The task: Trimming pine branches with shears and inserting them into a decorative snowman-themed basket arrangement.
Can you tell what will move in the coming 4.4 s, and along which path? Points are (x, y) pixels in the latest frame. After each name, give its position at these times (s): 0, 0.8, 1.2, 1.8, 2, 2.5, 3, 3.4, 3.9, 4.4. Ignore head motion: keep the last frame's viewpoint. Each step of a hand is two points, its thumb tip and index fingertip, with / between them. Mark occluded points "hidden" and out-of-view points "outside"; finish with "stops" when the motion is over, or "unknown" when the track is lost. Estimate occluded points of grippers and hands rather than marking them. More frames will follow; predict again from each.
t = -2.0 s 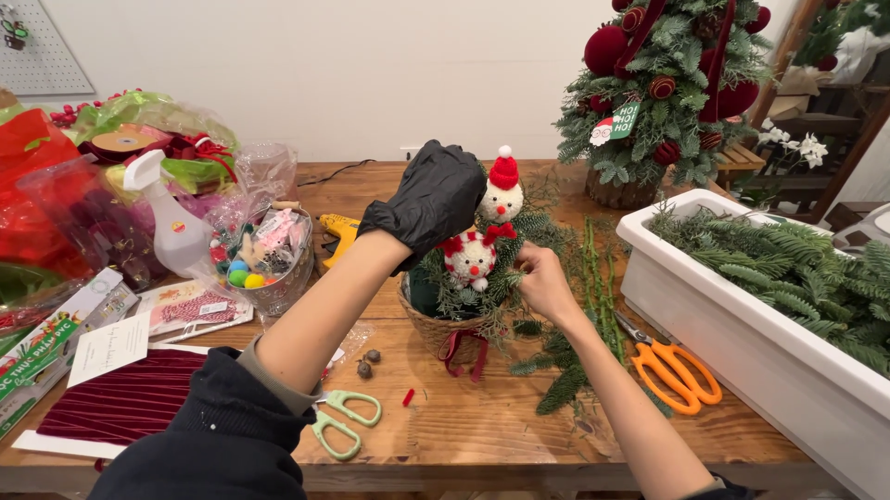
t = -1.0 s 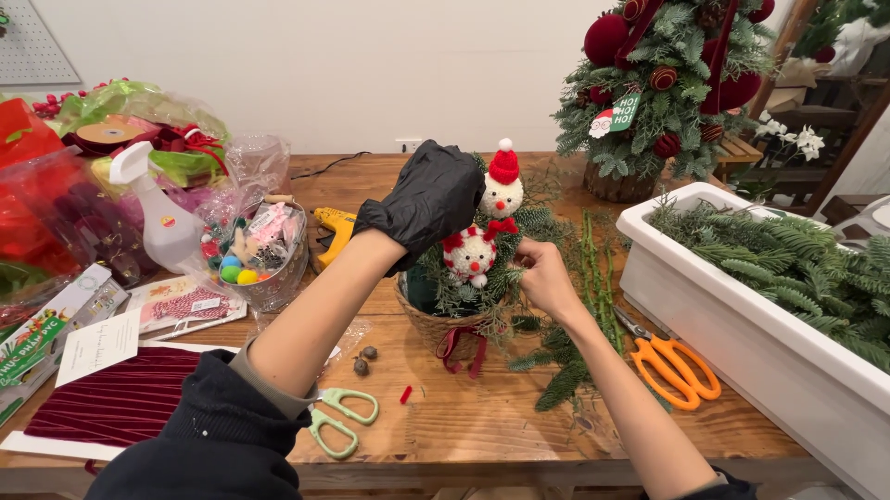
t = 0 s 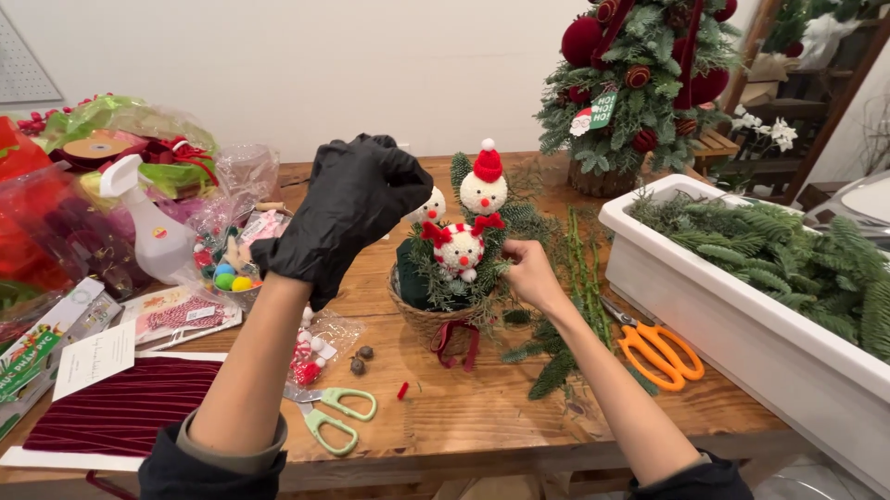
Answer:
orange-handled shears: (649, 346) (649, 346) (649, 346) (649, 346) (649, 346) (649, 336) (666, 334) (667, 391) (660, 367) (668, 352)
wispy juniper sprig: hidden hidden hidden hidden hidden (634, 166) (608, 263) (579, 304) (587, 299) (590, 276)
left hand: (428, 189)/(411, 182) (549, 349)/(548, 350) (556, 314)/(548, 319) (572, 265)/(560, 247) (652, 215)/(618, 204) (630, 146)/(633, 148) (609, 246)/(598, 240) (541, 281)/(560, 288) (539, 275)/(552, 278) (597, 293)/(597, 286)
right hand: (490, 266)/(496, 270) (641, 364)/(655, 331) (640, 360)/(653, 336) (643, 358)/(656, 332) (638, 361)/(653, 333) (642, 358)/(659, 331) (649, 362)/(674, 322) (639, 401)/(643, 376) (636, 364)/(634, 362) (643, 346)/(642, 348)

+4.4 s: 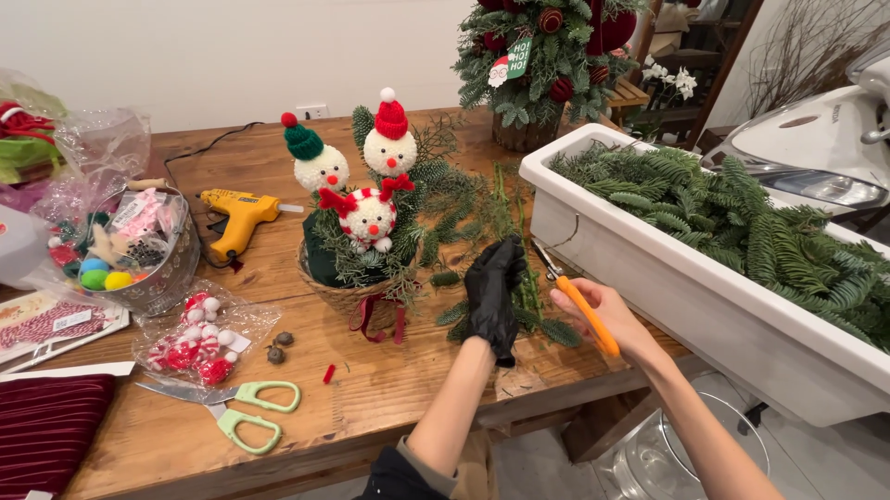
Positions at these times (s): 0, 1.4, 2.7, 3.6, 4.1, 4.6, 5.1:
orange-handled shears: (573, 296) (509, 300) stops
wispy juniper sprig: (503, 229) (250, 290) (317, 214) (300, 208) (311, 206) (331, 197) (333, 203)
left hand: (511, 245)/(511, 239) (263, 297)/(266, 284) (316, 206)/(314, 199) (306, 208)/(303, 182) (316, 200)/(317, 189) (337, 206)/(332, 196) (343, 211)/(333, 215)
right hand: (552, 293)/(553, 295) (475, 299)/(483, 266) (385, 186)/(375, 161) (295, 159)/(326, 208) (284, 168)/(312, 220) (292, 166)/(319, 216) (285, 170)/(319, 221)

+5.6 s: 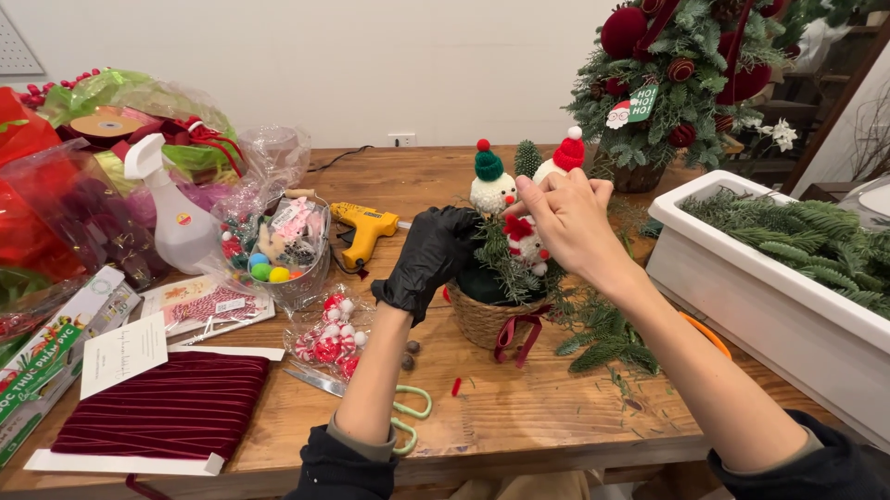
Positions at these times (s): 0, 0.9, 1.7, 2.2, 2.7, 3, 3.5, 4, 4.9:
left hand: (489, 232)/(477, 225) (486, 239)/(477, 239) (492, 246)/(474, 236) (483, 246)/(472, 234) (414, 227)/(411, 214) (499, 278)/(476, 266) (466, 282)/(449, 260) (359, 232)/(380, 231) (299, 211)/(338, 208)
right hand: (517, 182)/(505, 218) (517, 182)/(509, 219) (693, 191)/(622, 209) (680, 218)/(618, 237) (663, 310)/(653, 300) (656, 340)/(648, 329) (654, 357)/(664, 324) (587, 395)/(572, 369) outside

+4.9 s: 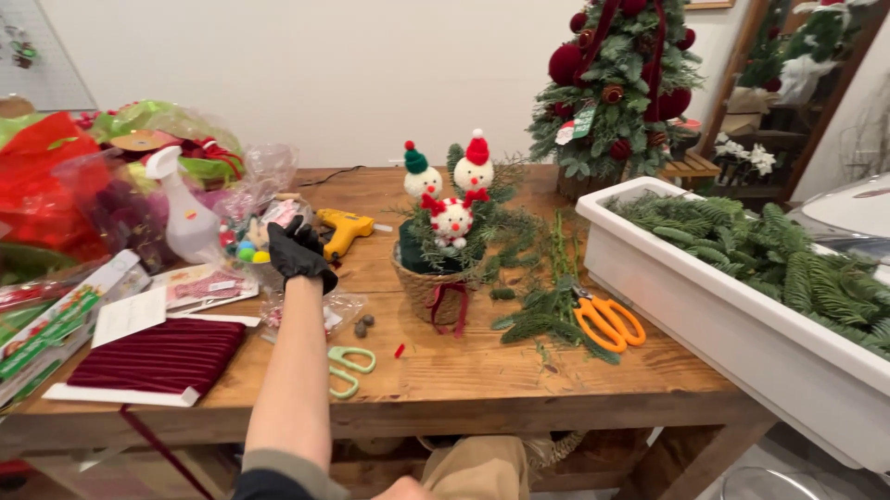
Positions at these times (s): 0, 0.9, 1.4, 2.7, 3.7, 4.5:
orange-handled shears: (601, 315) (601, 315) (601, 315) (574, 303) (610, 313) (611, 295)
left hand: (276, 208)/(309, 207) (355, 300)/(349, 289) (456, 249)/(448, 242) (368, 317)/(363, 308) (525, 319)/(529, 308) (544, 255)/(539, 268)
right hand: (356, 493)/outside (593, 326)/(592, 318) (592, 327)/(590, 321) (571, 322)/(581, 294) (591, 314)/(620, 299) (586, 313)/(611, 299)

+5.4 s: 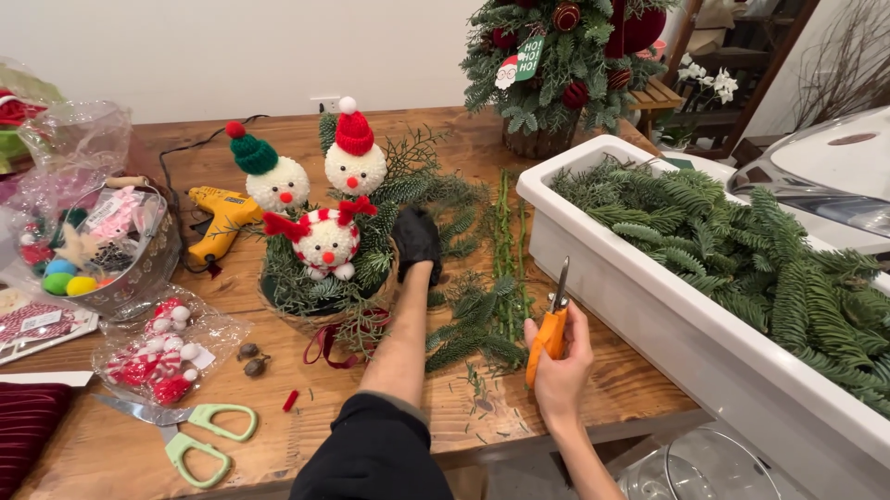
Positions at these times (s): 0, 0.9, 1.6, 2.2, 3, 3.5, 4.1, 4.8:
orange-handled shears: (549, 329) (544, 320) (552, 320) (551, 315) (551, 337) (565, 351) (523, 368) (572, 349)
small evergreen sprig: (453, 194) (452, 194) (497, 232) (483, 321) (479, 310) (469, 292) (460, 272) hidden
left hand: (423, 215)/(426, 215) (468, 210)/(467, 189) (471, 231)/(493, 203) (455, 329)/(456, 306) (497, 362)/(512, 309) (450, 295)/(472, 277) (479, 252)/(478, 270) (599, 184)/(593, 173)
right hand: (527, 324)/(556, 302) (521, 316)/(550, 294) (527, 313)/(558, 292) (508, 300)/(531, 285) (512, 317)/(535, 304) (543, 315)/(535, 319) (513, 327)/(491, 351) (570, 318)/(538, 333)

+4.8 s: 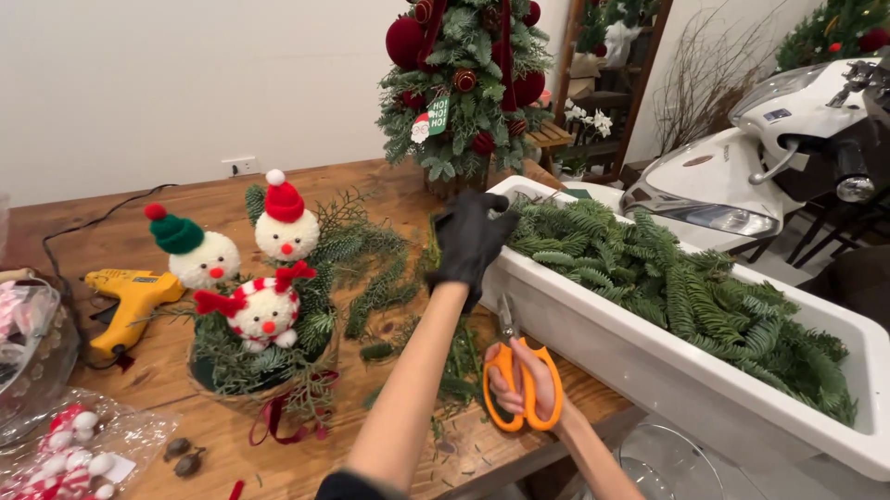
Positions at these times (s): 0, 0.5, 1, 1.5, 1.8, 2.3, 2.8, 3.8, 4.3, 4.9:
orange-handled shears: (519, 368) (518, 366) (521, 366) (516, 370) (528, 358) (549, 355) (562, 344) (500, 400) (498, 392) (541, 365)
bushy juniper sprig: (521, 215) (487, 202) (460, 205) (453, 296) (450, 289) (457, 295) (444, 302) (446, 318) (444, 318) (428, 345)
left hand: (516, 216)/(509, 207) (477, 156)/(463, 173) (448, 172)/(456, 159) (431, 268)/(458, 265) (422, 278)/(447, 269) (441, 295)/(440, 275) (423, 289)/(428, 271) (440, 301)/(440, 290) (439, 306)/(442, 294) (414, 280)/(389, 259)
right hand: (512, 340)/(486, 359) (507, 338)/(486, 356) (511, 339)/(488, 350) (494, 372)/(491, 348) (492, 362)/(499, 343) (507, 364)/(516, 347) (525, 337)/(535, 322) (510, 335)/(467, 401) (509, 329)/(472, 389) (506, 386)/(525, 359)

